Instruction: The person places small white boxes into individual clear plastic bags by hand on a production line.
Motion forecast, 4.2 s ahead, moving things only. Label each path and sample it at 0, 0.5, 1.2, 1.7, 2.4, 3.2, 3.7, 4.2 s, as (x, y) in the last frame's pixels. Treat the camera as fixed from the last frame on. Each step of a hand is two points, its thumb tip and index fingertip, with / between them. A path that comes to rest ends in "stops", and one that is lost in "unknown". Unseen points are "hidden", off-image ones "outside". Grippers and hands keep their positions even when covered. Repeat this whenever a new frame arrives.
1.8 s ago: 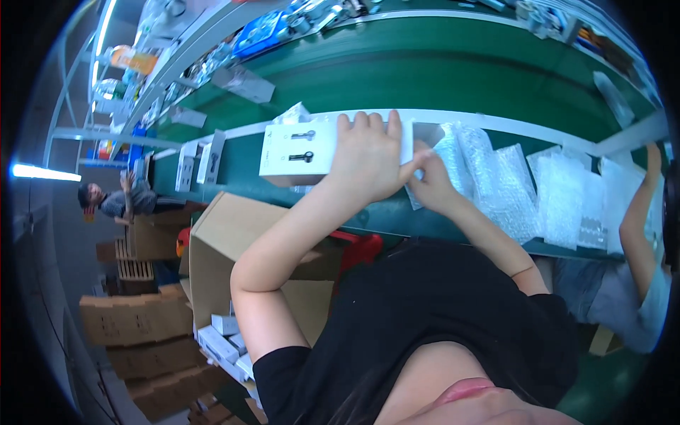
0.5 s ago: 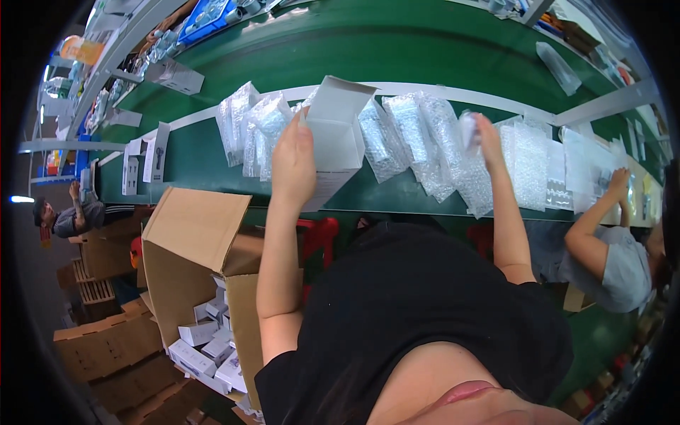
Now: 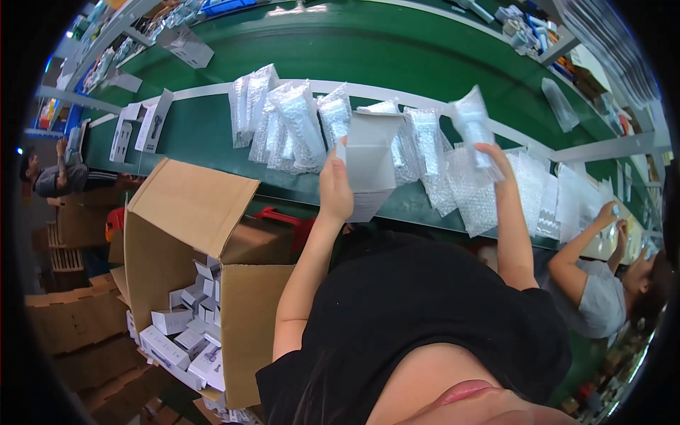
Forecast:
white product box: (370, 161) (387, 192) (403, 161) (391, 157) (379, 161) (391, 157) (384, 158) (370, 23)
bubble-wrapped device: (475, 130) (370, 185) (319, 195) hidden hidden hidden hidden (371, 182)
small clear plastic packet: hidden hidden hidden (399, 189) (389, 180) (395, 167) (377, 178) hidden
left hand: (334, 155)/(351, 140) (371, 141)/(390, 152) (355, 155)/(379, 142) (386, 183)/(378, 157) (364, 188)/(362, 179) (377, 192)/(377, 187) (369, 194)/(366, 191) (368, 198)/(343, 171)
right hand: (475, 147)/(481, 128) (449, 154)/(432, 150) (385, 164)/(372, 164) (396, 165)/(374, 166) (387, 163)/(379, 161) (397, 156)/(401, 152) (387, 169)/(380, 162) (406, 179)/(391, 127)

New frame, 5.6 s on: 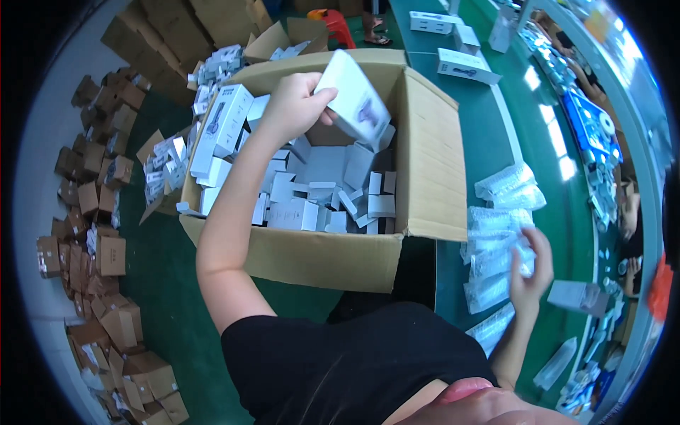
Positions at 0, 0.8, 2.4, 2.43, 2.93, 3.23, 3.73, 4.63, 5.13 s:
white product box: (356, 101) (503, 297) (466, 284) (462, 288) (462, 326) (474, 326) (530, 341) (580, 303) (580, 303)
white product box: hidden hidden hidden hidden hidden hidden hidden (370, 160) (354, 139)
bubble-wrapped device: (556, 363) (556, 363) (559, 322) (560, 324) (487, 341) (474, 334) (525, 358) hidden hidden
left hand: (336, 96)/(338, 102) (564, 353)/(561, 336) (501, 288)/(502, 283) (501, 291)/(501, 288) (499, 311)/(500, 324) (484, 309)/(495, 317) (538, 340)/(558, 326) (379, 159)/(359, 135) (345, 126)/(340, 129)
right hand: (516, 253)/(534, 225) (525, 392)/(546, 377) (559, 329)/(568, 324) (560, 338)/(569, 329) (507, 361)/(509, 346) (464, 357)/(473, 339) (511, 364)/(540, 357) (539, 330)/(548, 336) (495, 226)/(502, 204)

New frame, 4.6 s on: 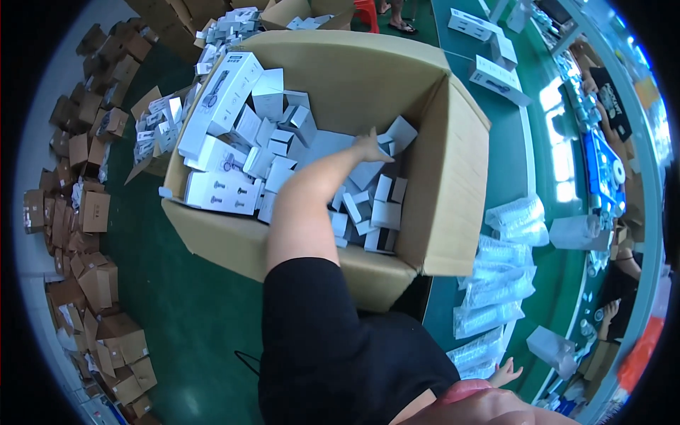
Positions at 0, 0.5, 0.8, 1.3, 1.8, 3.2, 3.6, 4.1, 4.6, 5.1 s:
white product box: (377, 157) (371, 140) (500, 346) (522, 404) (511, 414) (483, 404) (469, 401) outside (534, 375) (552, 363)
bubble-wrapped device: hidden hidden hidden hidden hidden (467, 393) (448, 376) (476, 402) hidden hidden
left hand: (388, 158)/(371, 128) (363, 125)/(357, 126) (498, 296)/(493, 281) (495, 406)/(513, 380) (502, 416)/(523, 388) (453, 382)/(475, 366) (437, 383)/(466, 362) (482, 394)/(505, 378) (451, 165)/(448, 133) (383, 197)/(377, 165)
right hand: (515, 359)/(521, 365) (508, 280)/(523, 262) (469, 315)/(484, 299) (478, 396)/(493, 384) (477, 402)/(482, 392) (464, 421)/(477, 401) (429, 391)/(451, 373) (465, 404)/(491, 401) (526, 366)/(535, 379) (503, 368)/(514, 364)

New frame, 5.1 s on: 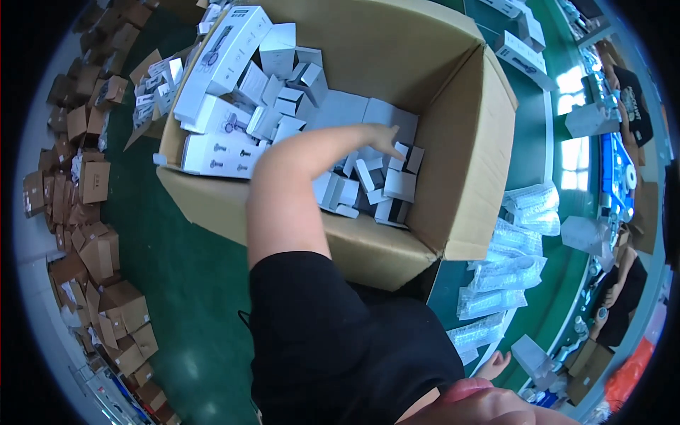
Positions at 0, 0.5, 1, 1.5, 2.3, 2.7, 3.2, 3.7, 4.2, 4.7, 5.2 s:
white product box: hidden (412, 114) (533, 349) (489, 405) (514, 353) (502, 393) (513, 299) (493, 366) (473, 373) (475, 355) (475, 344)
bubble-wrapped device: outside outside outside outside outside outside outside outside outside (500, 417) (495, 402)
small white insert: hidden hidden hidden hidden hidden (466, 416) outside outside hidden hidden hidden
left hand: (400, 165)/(394, 130) (388, 100)/(403, 82) (511, 422)/(547, 387) outside/(523, 399) (464, 394)/(495, 388) (505, 399)/(517, 384) (560, 306)/(551, 286) (500, 369)/(515, 359) (487, 368)/(492, 361) (460, 354)/(480, 338) (457, 344)/(479, 323)
right hand: (497, 354)/(508, 352) (516, 328)/(538, 318) (500, 351)/(559, 339) (489, 407)/(512, 374) (486, 366)/(495, 354) (473, 391)/(483, 384) (487, 409)/(488, 419) (483, 399)/(488, 402) (474, 420)/(493, 408) (478, 383)/(481, 381) (453, 364)/(468, 349)

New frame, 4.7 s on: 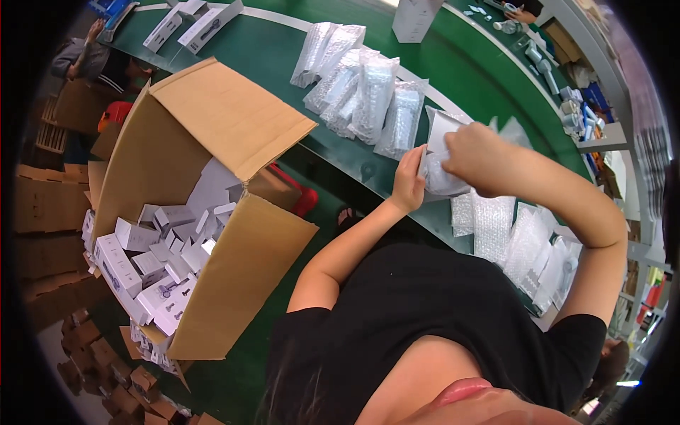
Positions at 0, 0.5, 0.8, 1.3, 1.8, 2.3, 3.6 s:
white product box: (444, 159) (427, 157) (426, 159) (433, 166) (433, 161) (436, 162) (522, 99)
bubble-wrapped device: (439, 170) (419, 173) (421, 178) hidden hidden hidden hidden
small clear plastic packet: hidden hidden hidden (446, 122) (425, 173) (426, 169) hidden
left hand: (429, 179)/(427, 147) (410, 181)/(407, 144) (408, 183)/(406, 146) (432, 184)/(423, 159) (416, 188)/(416, 186) (417, 187)/(419, 182) (190, 152)/(170, 137)
right hand: (479, 167)/(477, 161) (439, 190)/(423, 168) (434, 176)/(417, 154) (446, 134)/(433, 121) (445, 170)/(434, 157) (438, 169)/(429, 156) (510, 111)/(528, 106)

